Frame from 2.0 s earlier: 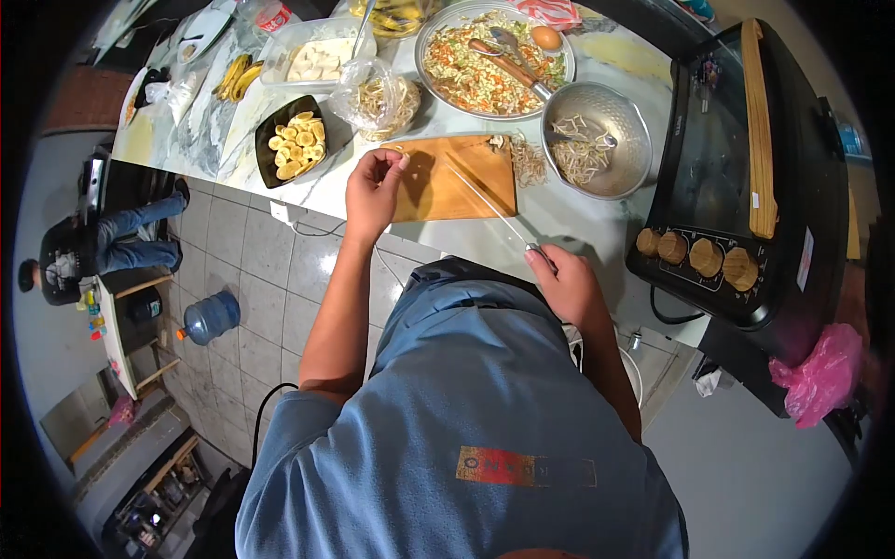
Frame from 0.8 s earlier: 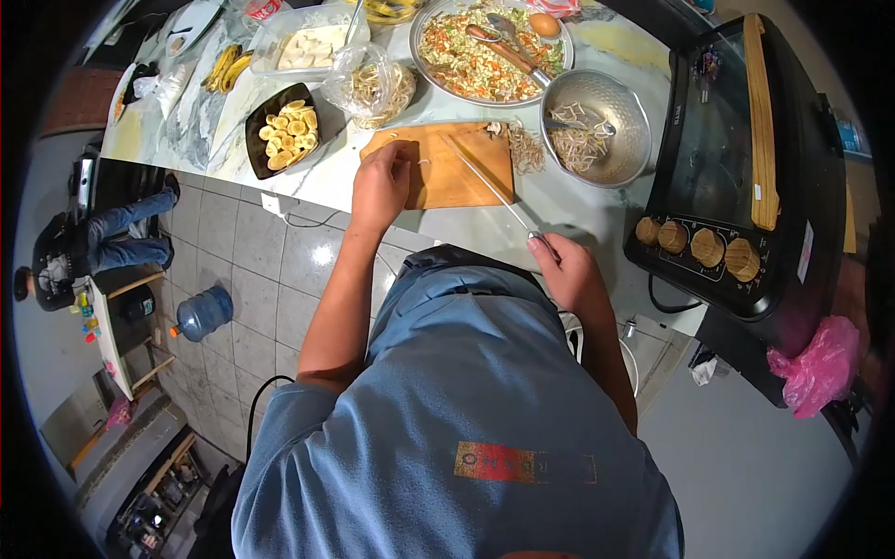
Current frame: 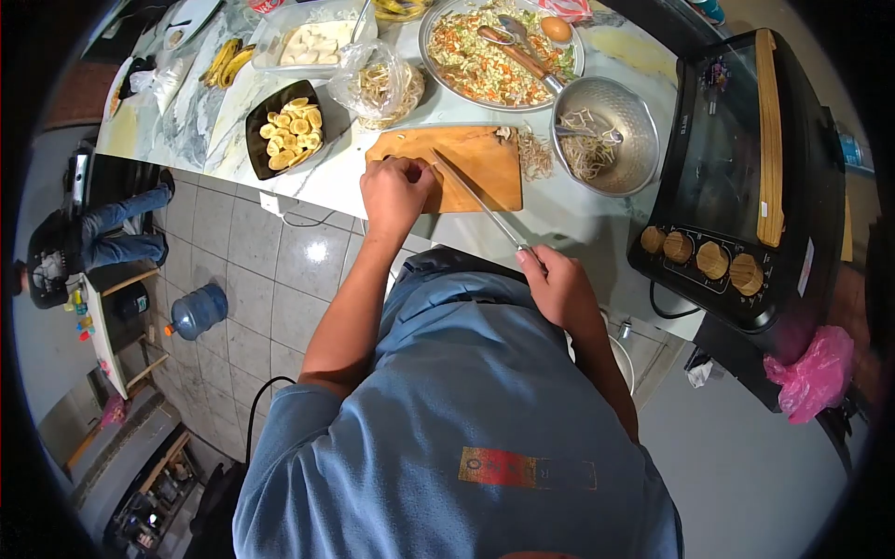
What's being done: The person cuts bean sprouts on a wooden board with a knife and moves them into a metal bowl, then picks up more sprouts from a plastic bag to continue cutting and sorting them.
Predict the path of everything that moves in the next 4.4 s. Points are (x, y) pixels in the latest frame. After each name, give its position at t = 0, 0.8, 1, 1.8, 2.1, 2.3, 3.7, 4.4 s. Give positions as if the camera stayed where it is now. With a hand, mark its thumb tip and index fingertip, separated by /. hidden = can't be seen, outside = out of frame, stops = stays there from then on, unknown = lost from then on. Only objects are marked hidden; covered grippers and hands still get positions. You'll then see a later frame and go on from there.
kitchen knife: (494, 217) (489, 217) (488, 215) (559, 251) (568, 256) (566, 253) (500, 187) (518, 199)
single bean sprout: (432, 166) (432, 166) (432, 165) (562, 138) (596, 130) (598, 131) hidden hidden
left hand: (425, 171)/(417, 174) (425, 169)/(416, 173) (426, 169)/(419, 169) (553, 139)/(549, 135) (588, 132)/(587, 126) (582, 135)/(592, 127) (382, 86)/(375, 80) (376, 90)/(373, 89)
right hand: (524, 254)/(534, 268) (514, 255)/(528, 270) (515, 252)/(532, 270) (576, 293)/(576, 310) (578, 297)/(573, 314) (574, 292)/(572, 309) (531, 231)/(534, 233) (553, 243)/(556, 241)

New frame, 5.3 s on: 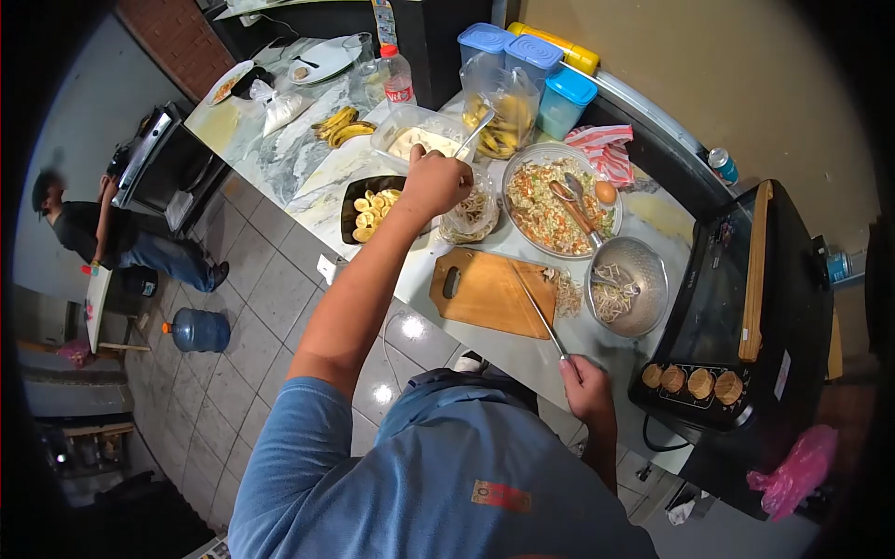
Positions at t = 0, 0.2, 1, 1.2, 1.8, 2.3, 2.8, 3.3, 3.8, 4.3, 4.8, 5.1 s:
kitchen knife: (548, 328) (552, 326) (559, 318) (557, 315) (561, 311) (553, 325) stops
small pinch of bean sprouts: hidden hidden hidden hidden hidden hidden hidden (462, 172) (463, 269) (460, 272) stops
left hand: (462, 190)/(462, 187) (468, 184)/(465, 180) (466, 210)/(462, 196) (467, 212)/(463, 198) (469, 213)/(467, 199) (467, 215)/(466, 208) (459, 196)/(464, 192) (459, 180)/(460, 170) (463, 279)/(466, 268) (460, 282)/(455, 274) (448, 287)/(452, 258) (451, 279)/(451, 263)
right hand: (563, 363)/(563, 369) (564, 361)/(564, 364) (569, 354)/(569, 353) (569, 353)/(568, 353) (573, 349)/(572, 351) (564, 361)/(564, 362) stops

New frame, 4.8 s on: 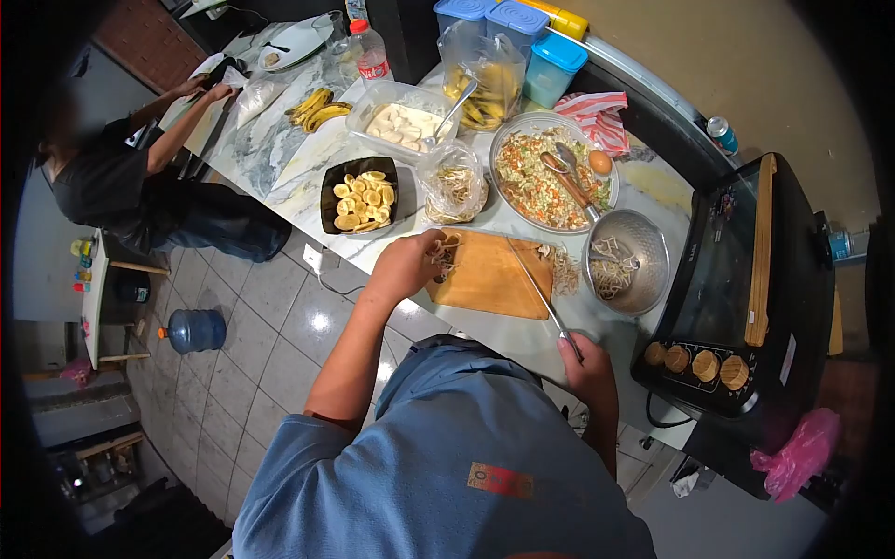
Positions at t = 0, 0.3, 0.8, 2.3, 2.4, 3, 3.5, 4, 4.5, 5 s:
kitchen knife: (550, 307) (554, 307) (554, 309) (557, 308) (557, 308) (538, 293) (537, 284) (550, 288) (546, 281) (543, 276)
left hand: (438, 272)/(440, 240) (440, 263)/(440, 245) (447, 249)/(454, 235) (465, 185)/(458, 174) (462, 186)/(456, 176) (459, 185)/(462, 174) (463, 184)/(462, 180) (463, 178)/(454, 179) (461, 190)/(459, 182) (462, 187)/(461, 176)
right hand: (562, 341)/(562, 342) (567, 344)/(566, 345) (566, 343)/(567, 350) (568, 346)/(569, 351) (568, 346)/(569, 351) (555, 338)/(563, 331) (552, 331)/(564, 313) (566, 338)/(578, 313) (557, 325)/(571, 301) (555, 325)/(570, 302)

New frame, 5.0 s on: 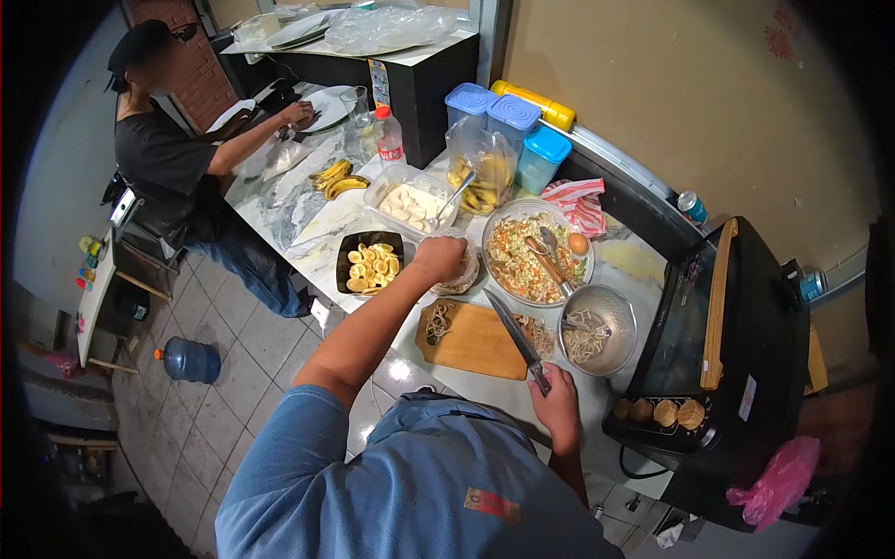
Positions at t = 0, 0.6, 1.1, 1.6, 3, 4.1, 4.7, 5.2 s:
left hand: (457, 264)/(457, 254) (458, 265)/(457, 257) (459, 263)/(458, 251) (451, 274)/(450, 257) (455, 274)/(453, 261) (444, 283)/(446, 268) stops

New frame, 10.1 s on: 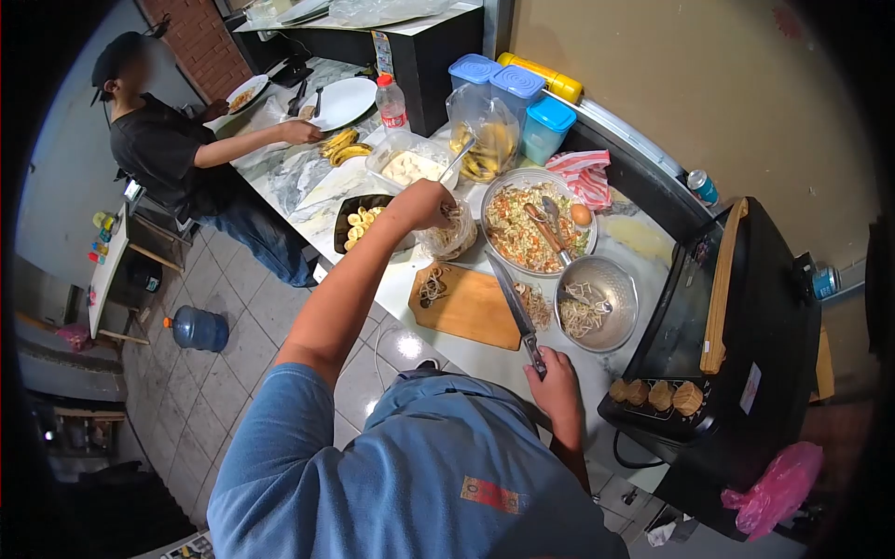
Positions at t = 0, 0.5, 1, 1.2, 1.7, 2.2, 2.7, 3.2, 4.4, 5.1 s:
kitchen knife: (520, 316) (521, 317) (522, 318) (523, 317) (520, 318) (522, 318) (518, 308) (500, 277) (442, 226) hidden
large handful of bean sprouts: (447, 222) (443, 210) (435, 198) (437, 203) (434, 191) (436, 178) (427, 159) (369, 118) (348, 110) (348, 110)
left hand: (444, 226)/(449, 208) (435, 216)/(441, 198) (425, 211)/(431, 191) (427, 210)/(430, 189) (426, 200)/(430, 178) (428, 195)/(431, 170) (423, 165)/(420, 142) (360, 121)/(361, 106) (345, 96)/(343, 95) (405, 178)/(423, 171)

